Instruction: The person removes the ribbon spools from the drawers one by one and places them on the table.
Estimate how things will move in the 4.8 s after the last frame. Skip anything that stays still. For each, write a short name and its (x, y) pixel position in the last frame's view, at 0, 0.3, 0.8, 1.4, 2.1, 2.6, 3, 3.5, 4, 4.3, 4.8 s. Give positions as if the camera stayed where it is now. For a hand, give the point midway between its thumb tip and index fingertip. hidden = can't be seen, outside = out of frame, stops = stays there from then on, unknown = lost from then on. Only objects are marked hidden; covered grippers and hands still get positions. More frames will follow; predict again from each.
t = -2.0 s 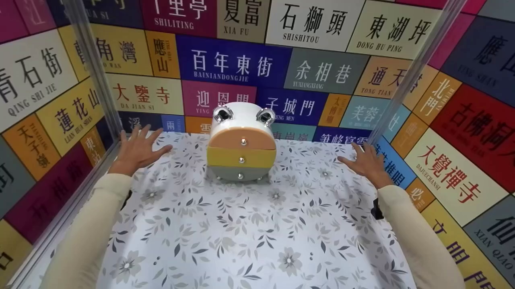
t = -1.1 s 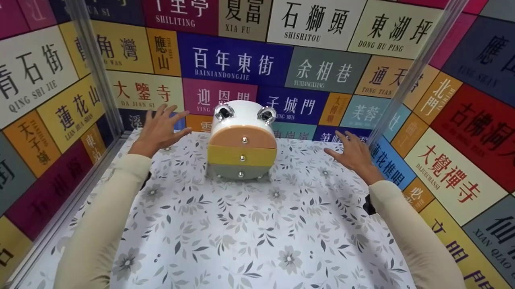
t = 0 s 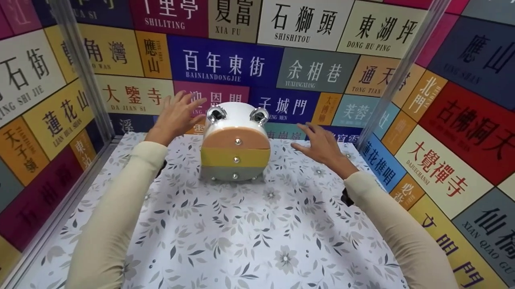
orange drawer with silver knob: (237, 140) (237, 140) (237, 140) (237, 140) (237, 140) (233, 140) (233, 141) (233, 144) (234, 148) (234, 150) (234, 155)
left hand: (211, 105) (218, 103) (223, 103) (222, 104) stops
right hand: (300, 132) (289, 130) (267, 133) (254, 135) (245, 137) (244, 137) (245, 138) (245, 142) (245, 147) (245, 150) (245, 156)

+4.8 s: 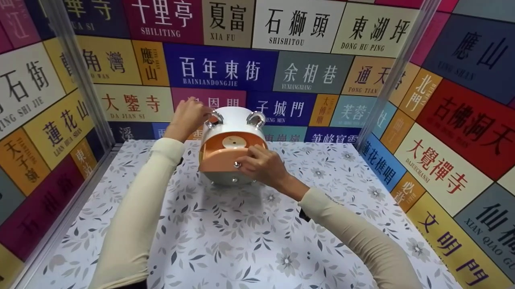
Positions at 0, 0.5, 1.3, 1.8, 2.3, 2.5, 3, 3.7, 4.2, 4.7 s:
right hand: (243, 159) (243, 165) (243, 171) (240, 154) (240, 143) (241, 146) (244, 151) (239, 149) (240, 145) (246, 143)

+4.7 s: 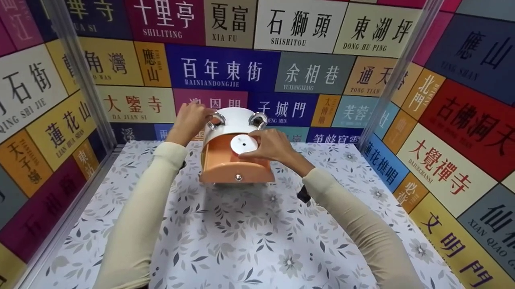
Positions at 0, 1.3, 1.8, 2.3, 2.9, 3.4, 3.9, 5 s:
white spool of red ribbon: (244, 145) (279, 139) (294, 150) (307, 158) (315, 169) (315, 176) (315, 180) (314, 182)
right hand: (249, 144) (282, 137) (298, 148) (312, 155) (321, 167) (320, 175) (320, 176) (323, 166)

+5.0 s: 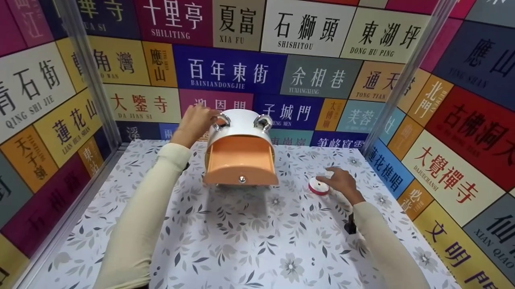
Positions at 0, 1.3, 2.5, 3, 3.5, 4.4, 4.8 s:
orange drawer with silver knob: (241, 169) (241, 169) (241, 169) (241, 169) (239, 169) (240, 163) (239, 158)
right hand: (326, 170) (289, 147) (258, 166) (250, 174) (247, 178) (248, 168) (249, 161)

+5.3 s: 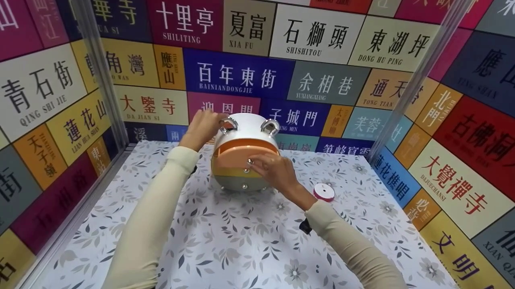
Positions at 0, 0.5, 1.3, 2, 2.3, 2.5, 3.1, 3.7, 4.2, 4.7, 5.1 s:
yellow drawer with silver knob: (243, 172) (243, 172) (243, 172) (243, 172) (243, 172) (244, 169) (244, 169) (245, 172) (246, 177) (247, 184) (247, 184)
right hand: (255, 159) (254, 153) (254, 149) (252, 159) (251, 165) (251, 166) (251, 167) (250, 171) (252, 178) (254, 185) (254, 187)

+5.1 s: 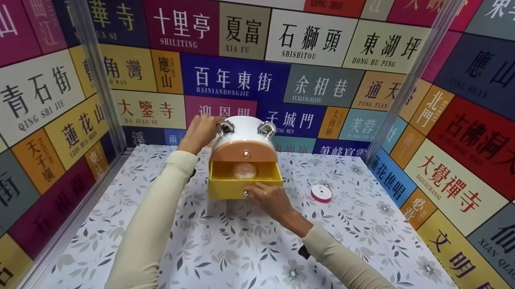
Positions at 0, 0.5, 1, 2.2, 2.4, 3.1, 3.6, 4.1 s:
right hand: (252, 189) (250, 187) (248, 189) (251, 194) (251, 189) (257, 174) stops

